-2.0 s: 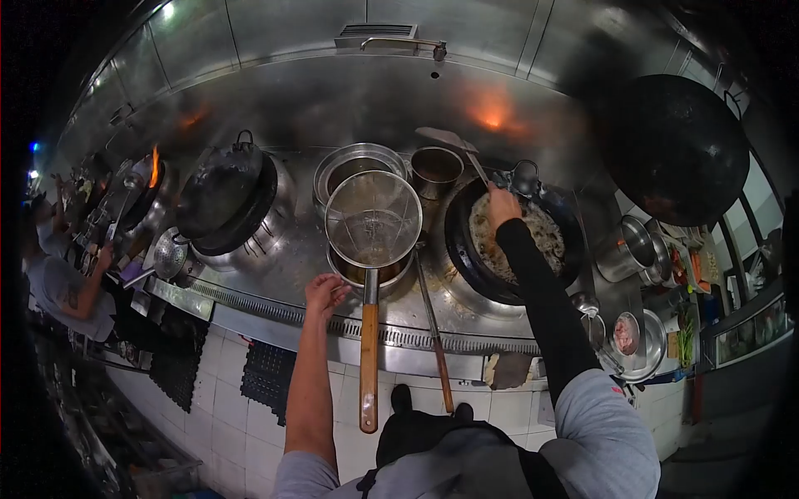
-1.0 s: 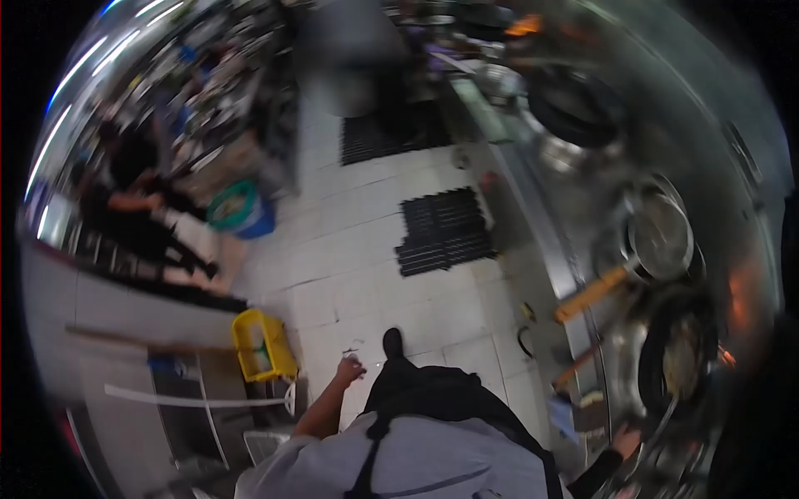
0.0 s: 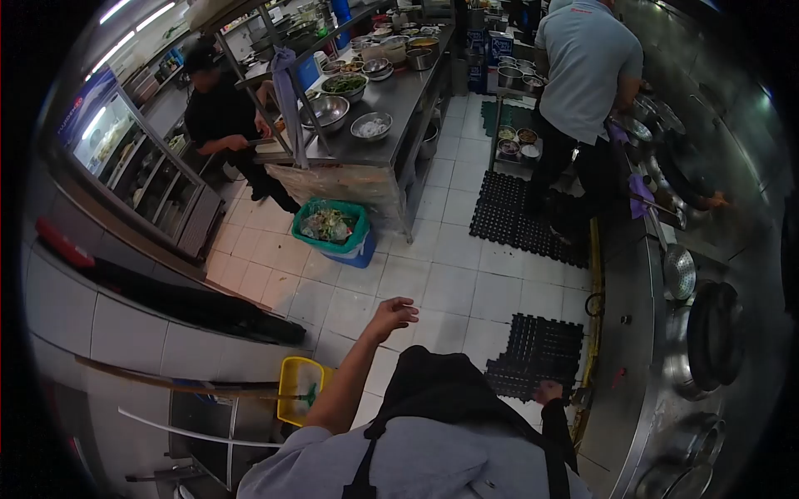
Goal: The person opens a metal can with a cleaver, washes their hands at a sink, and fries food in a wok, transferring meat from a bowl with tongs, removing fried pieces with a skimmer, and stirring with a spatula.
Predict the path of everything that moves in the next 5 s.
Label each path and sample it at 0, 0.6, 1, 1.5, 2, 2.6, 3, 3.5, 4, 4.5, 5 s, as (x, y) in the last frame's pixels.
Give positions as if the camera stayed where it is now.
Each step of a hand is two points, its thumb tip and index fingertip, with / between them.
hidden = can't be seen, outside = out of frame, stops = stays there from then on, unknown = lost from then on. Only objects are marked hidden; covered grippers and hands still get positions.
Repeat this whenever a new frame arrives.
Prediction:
metal bowl of white floured pieces: (371, 126) (373, 126) (392, 144) (474, 478) outside hidden hidden hidden hidden hidden hidden
left hand: (410, 313)/(413, 303) (372, 138)/(378, 141) (390, 165)/(385, 164) (460, 449)/(465, 448) outside outside unknown
right hand: (539, 389)/(539, 388) (439, 443)/(440, 445) (429, 436)/(428, 436) outside outside unknown

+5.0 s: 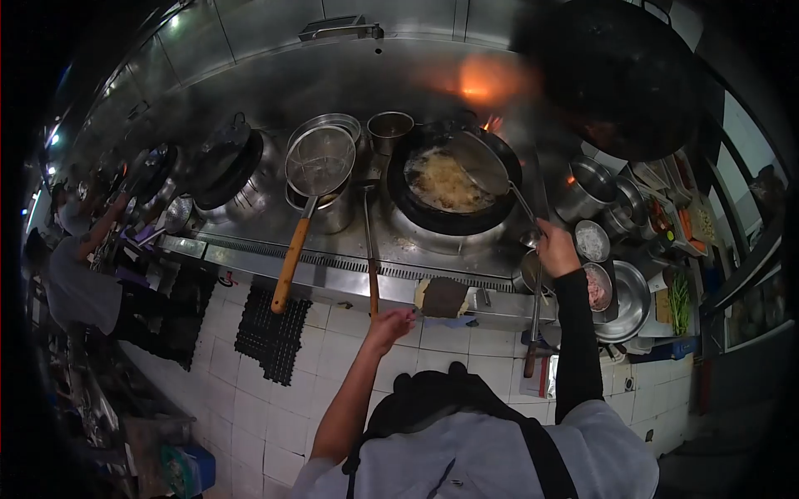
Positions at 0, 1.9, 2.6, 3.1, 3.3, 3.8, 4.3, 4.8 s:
mesh skimmer with wire handle: (482, 165) (596, 178) stops
long metal spatula with wooden handle: (371, 249) (366, 250) (458, 224) (513, 237) (521, 235) (486, 233) (514, 243) (508, 249)
left hand: (403, 314)/(409, 313) (348, 438)/(348, 435) (334, 427)/(333, 427) (352, 416)/(352, 414) (354, 421)/(355, 419) (352, 421)/(353, 418) (350, 423)/(351, 421) (353, 414)/(353, 411)
right hand: (545, 234)/(538, 217) (361, 297)/(365, 301) (467, 301)/(469, 289) (522, 307)/(530, 285) (533, 284)/(533, 271) (513, 257)/(513, 261) (539, 297)/(532, 285) (547, 319)/(549, 287)

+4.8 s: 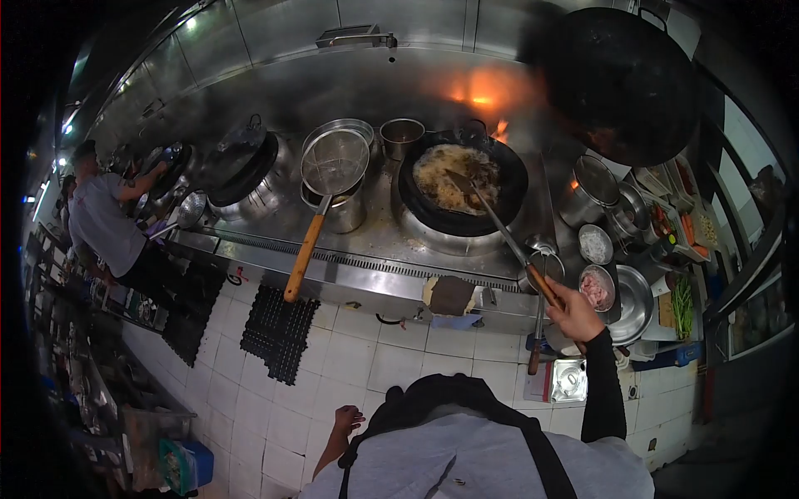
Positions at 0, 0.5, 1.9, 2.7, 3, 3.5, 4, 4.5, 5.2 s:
long metal spatula with wooden handle: (513, 246) (492, 231) (526, 214) (510, 232) (518, 240) (499, 224) (509, 224) (494, 227) (528, 256)
left hand: (357, 409)/(358, 407) (359, 416)/(360, 414) (368, 427)/(365, 427) (362, 410)/(364, 408) (368, 423)/(366, 422) (358, 402)/(359, 400) (365, 424)/(364, 426) (365, 416)/(367, 415) (365, 408)/(366, 407)
right hand: (550, 309)/(551, 278) (526, 286)/(528, 256) (530, 260)/(538, 241) (535, 267)/(525, 258) (543, 295)/(543, 272) (517, 266)/(515, 247) (516, 236)/(513, 236) (520, 259)/(509, 249) (569, 325)/(566, 296)

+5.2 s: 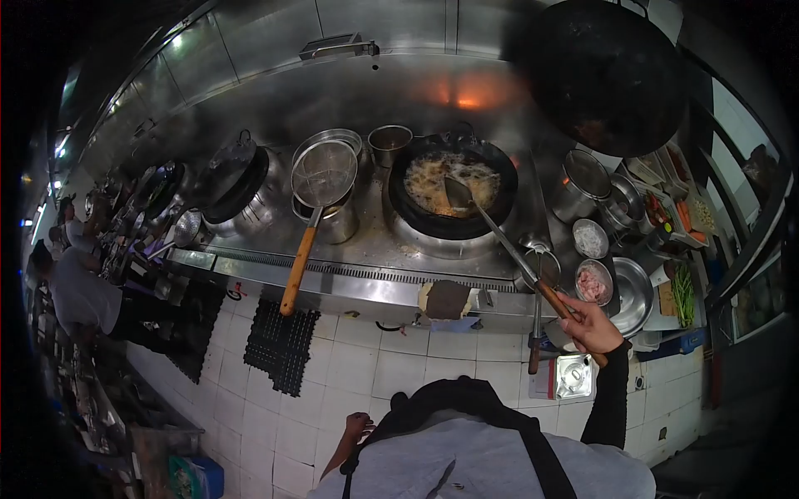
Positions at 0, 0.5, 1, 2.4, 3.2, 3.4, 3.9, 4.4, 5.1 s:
mesh skimmer with wire handle: (589, 176) (589, 176) (589, 176) (589, 176) (589, 176) (589, 176) (589, 176) (589, 176) (541, 179)
long metal spatula with wooden handle: (517, 257) (501, 247) (485, 249) (488, 234) (376, 231) (369, 242) (366, 249) stops
left hand: (368, 416)/(369, 415) (366, 409)/(367, 407) (372, 421)/(373, 422) (363, 420)/(364, 419) (348, 441)/(348, 437) (342, 455)/(339, 452) (343, 419)/(345, 419) (394, 373)/(390, 377) (396, 415)/(396, 415)
right hand: (563, 324)/(559, 294) (532, 313)/(532, 284) (502, 315)/(511, 290) (498, 296)/(507, 274) (373, 267)/(382, 252) (355, 282)/(367, 270) (455, 373)/(454, 367) (632, 239)/(629, 242) (558, 249)/(561, 227)

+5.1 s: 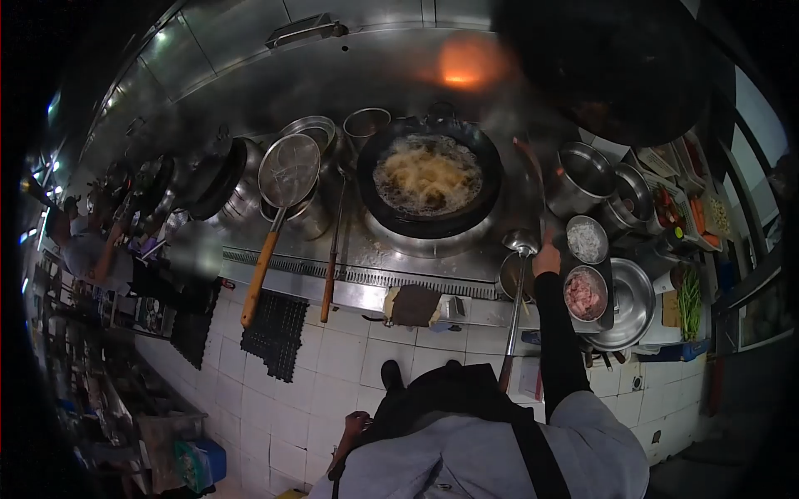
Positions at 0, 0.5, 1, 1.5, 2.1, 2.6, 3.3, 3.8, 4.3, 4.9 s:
mesh skimmer with wire handle: (532, 167) (551, 180) (554, 180) (541, 181) (522, 175) (517, 172) (509, 169) (487, 176) (485, 164) (485, 157)
large strainer with wooden handle: (282, 207) (282, 207) (282, 207) (282, 207) (282, 207) (282, 207) (282, 207) (284, 206) (284, 193) (343, 161)
left hand: (367, 416)/(367, 415) (358, 396)/(358, 395) (348, 391)/(349, 391) (362, 401)/(363, 400) (377, 407)/(374, 402) unknown
right hand: (544, 255)/(550, 229) (554, 270)/(559, 255) (554, 280)/(558, 266) (543, 281)/(548, 264) (544, 285)/(552, 264) unknown

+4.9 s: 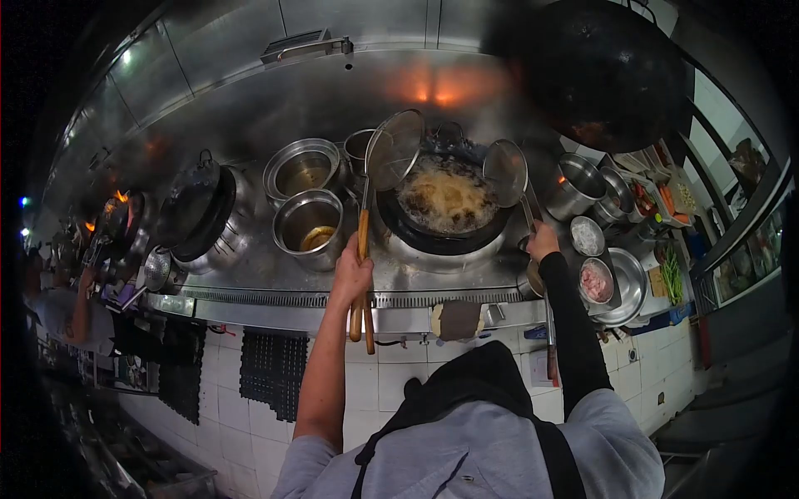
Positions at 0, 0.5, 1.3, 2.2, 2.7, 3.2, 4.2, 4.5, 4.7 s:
mesh skimmer with wire handle: (507, 175) (474, 201) (439, 199) (564, 157) (584, 176) stops
large strainer with wooden handle: (370, 185) (407, 191) (383, 177) (356, 217) (308, 243) stops
left hand: (367, 260)/(358, 231) (418, 250)/(408, 226) (389, 262)/(379, 226) (348, 272)/(353, 277) (308, 295)/(315, 295) (360, 446)/(357, 447) (578, 285)/(574, 284) (583, 278)/(577, 279) (574, 283)/(571, 283)
right hand: (536, 233)/(537, 219) (515, 243)/(516, 248) (496, 246)/(492, 246) (582, 228)/(583, 213) (619, 223)/(620, 227) (496, 332)/(488, 331) (565, 384)/(561, 389) (617, 330)/(615, 326) (598, 311)/(598, 304)

